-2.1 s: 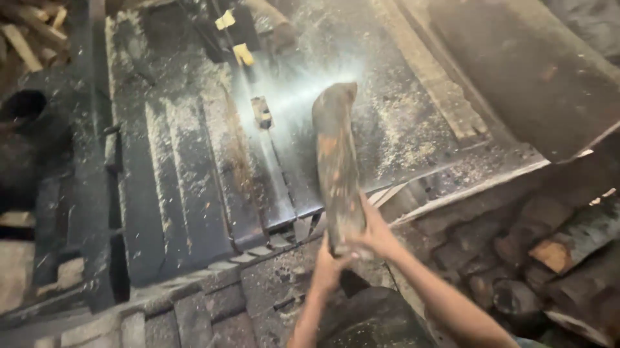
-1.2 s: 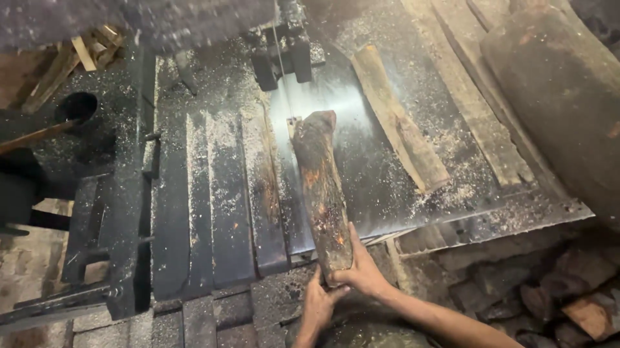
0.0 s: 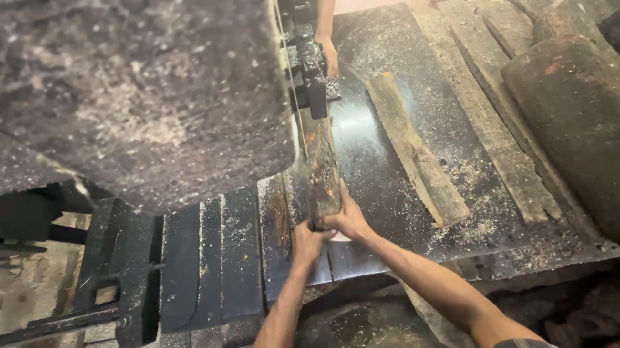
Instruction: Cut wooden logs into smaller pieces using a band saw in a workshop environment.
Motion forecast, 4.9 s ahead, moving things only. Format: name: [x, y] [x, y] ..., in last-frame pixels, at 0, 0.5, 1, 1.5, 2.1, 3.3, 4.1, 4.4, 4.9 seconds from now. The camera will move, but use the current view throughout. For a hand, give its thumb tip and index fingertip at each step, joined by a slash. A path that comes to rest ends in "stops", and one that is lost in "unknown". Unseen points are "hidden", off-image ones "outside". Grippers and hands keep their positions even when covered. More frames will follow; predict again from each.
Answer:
dark brown bark log: [321, 155] [317, 141] [450, 148] stops
light brown split log slab: [417, 150] [417, 150] [471, 243] [523, 244] [406, 193] [411, 189] [388, 231] [322, 268] [310, 222]
flat metal guide strip: hidden hidden hidden hidden hidden [309, 286] [293, 207] stops
left hand: [334, 233]/[326, 222] [323, 204]/[314, 195] [417, 253]/[403, 215] [521, 264]/[481, 222] [273, 275]/[239, 263] outside [375, 341]/[361, 316] outside [322, 309]/[302, 287]
right hand: [325, 221]/[343, 176] [324, 191]/[338, 161] [487, 286]/[465, 270] outside/[515, 304] [407, 256]/[426, 219] [318, 326]/[315, 304] [382, 268]/[400, 233] [318, 317]/[336, 279] [306, 262]/[324, 232]

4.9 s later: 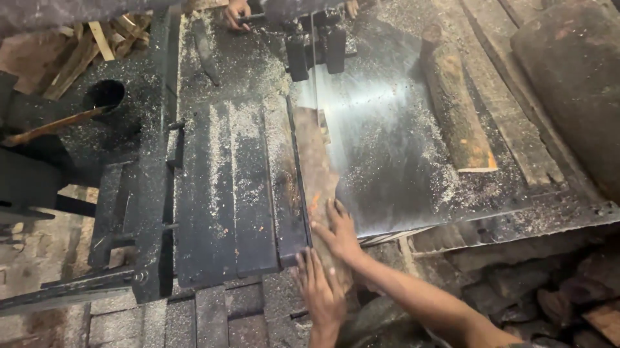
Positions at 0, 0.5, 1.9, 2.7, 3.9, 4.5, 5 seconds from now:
light brown split log slab: [319, 189] [312, 157] hidden hidden hidden hidden hidden
left hand: [332, 269]/[312, 250] [320, 221]/[304, 206] [159, 130]/[151, 112] [176, 98]/[180, 90] [177, 119]/[179, 117] [171, 155]/[171, 127] [158, 175]/[163, 148]
right hand: [315, 227]/[332, 200] [331, 228]/[336, 211] [351, 220]/[365, 202] [369, 327]/[387, 326] outside outside [394, 271]/[404, 263]

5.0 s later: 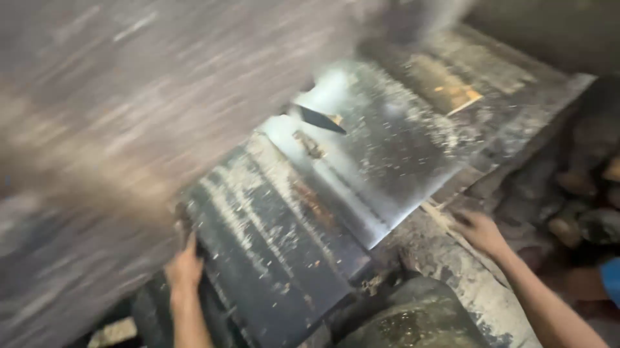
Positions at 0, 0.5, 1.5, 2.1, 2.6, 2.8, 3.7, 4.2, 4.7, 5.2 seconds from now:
dark brown bark log: [436, 79] [423, 51] [416, 197] [388, 178] [381, 159] [377, 149] [350, 115] [358, 99] [386, 35] [386, 35]
left hand: [198, 266]/[189, 240] [332, 276]/[314, 266] [453, 274]/[409, 255] [430, 264]/[398, 244] [417, 246]/[385, 227] [397, 238]/[376, 219] [366, 184]/[346, 174] [358, 185]/[324, 175] [328, 236]/[303, 242] [328, 241]/[305, 248]
right hand: [450, 225]/[453, 213] [421, 108]/[433, 59] [435, 267]/[423, 212] [415, 252]/[409, 202] [404, 234]/[397, 188] [396, 223]/[389, 178] [356, 165]/[353, 146] [336, 138]/[333, 128] [323, 102]/[318, 97] [370, 78]/[373, 72]

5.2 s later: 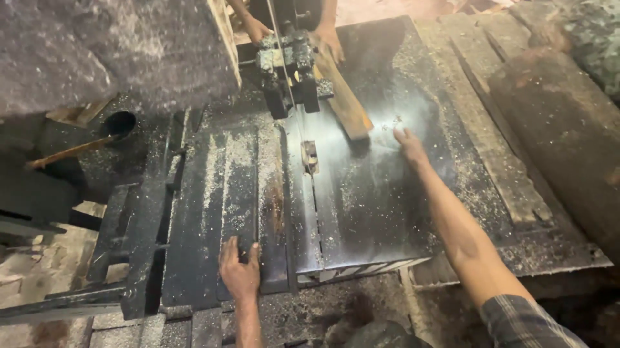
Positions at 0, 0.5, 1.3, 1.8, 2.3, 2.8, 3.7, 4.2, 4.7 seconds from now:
dark brown bark log: [342, 97] [340, 271] [267, 220] [275, 209] [286, 158] [288, 147] [350, 40] [350, 40] hidden
pale lichen-covered log: [593, 43] [593, 43] [593, 43] [593, 43] [593, 43] [593, 43] [593, 43] [593, 43] outside
left hand: [256, 244]/[234, 237] [369, 340]/[362, 311] [311, 278]/[287, 258] [296, 254]/[284, 241] [295, 201]/[287, 196] [276, 174]/[272, 171] outside/[296, 329] unknown
right hand: [393, 133]/[403, 129] [348, 284]/[379, 239] [292, 240]/[320, 206] [308, 261]/[322, 239] [309, 207]/[321, 194] [314, 255]/[318, 238] outside [532, 330]/[534, 313] outside

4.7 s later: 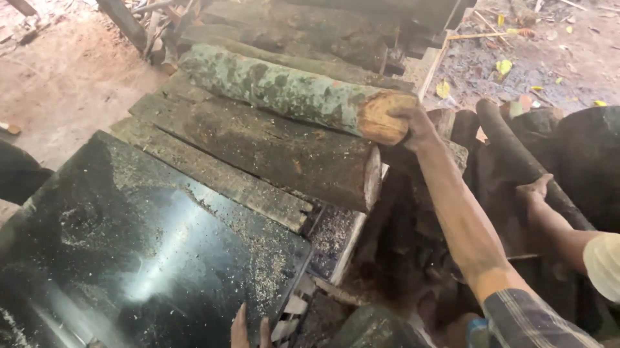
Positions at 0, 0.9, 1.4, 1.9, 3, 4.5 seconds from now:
pale lichen-covered log: [295, 92] [231, 208] [211, 237] [239, 338] outside outside
right hand: [396, 110]/[386, 102] [335, 245]/[320, 220] [242, 277]/[248, 238] outside outside outside

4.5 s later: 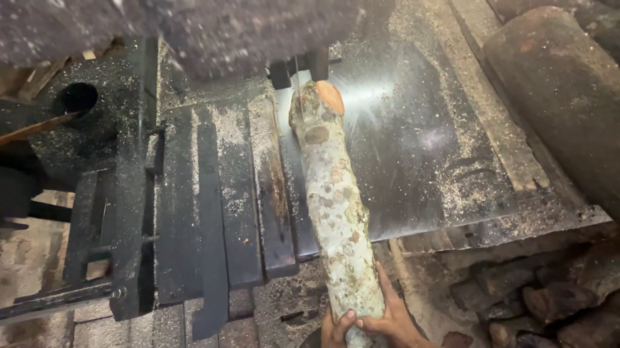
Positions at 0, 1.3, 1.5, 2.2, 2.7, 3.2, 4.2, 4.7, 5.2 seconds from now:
pale lichen-covered log: [335, 213] [341, 189] [339, 173] [327, 119] [319, 83] [394, 96] [352, 253] [347, 235] [343, 230]
left hand: [350, 314]/[346, 289] [335, 204]/[332, 203] [333, 186]/[334, 188] [311, 195]/[275, 179] [284, 228]/[250, 214] [281, 236]/[253, 227] outside/[351, 342] outside/[342, 319] outside/[335, 311]
right hand: [358, 323]/[376, 263] [347, 206]/[361, 168] [345, 190]/[358, 155] [341, 91]/[339, 88] [358, 62]/[356, 56] [397, 107]/[424, 89] outside/[400, 343] outside/[390, 315] [383, 339]/[386, 304]

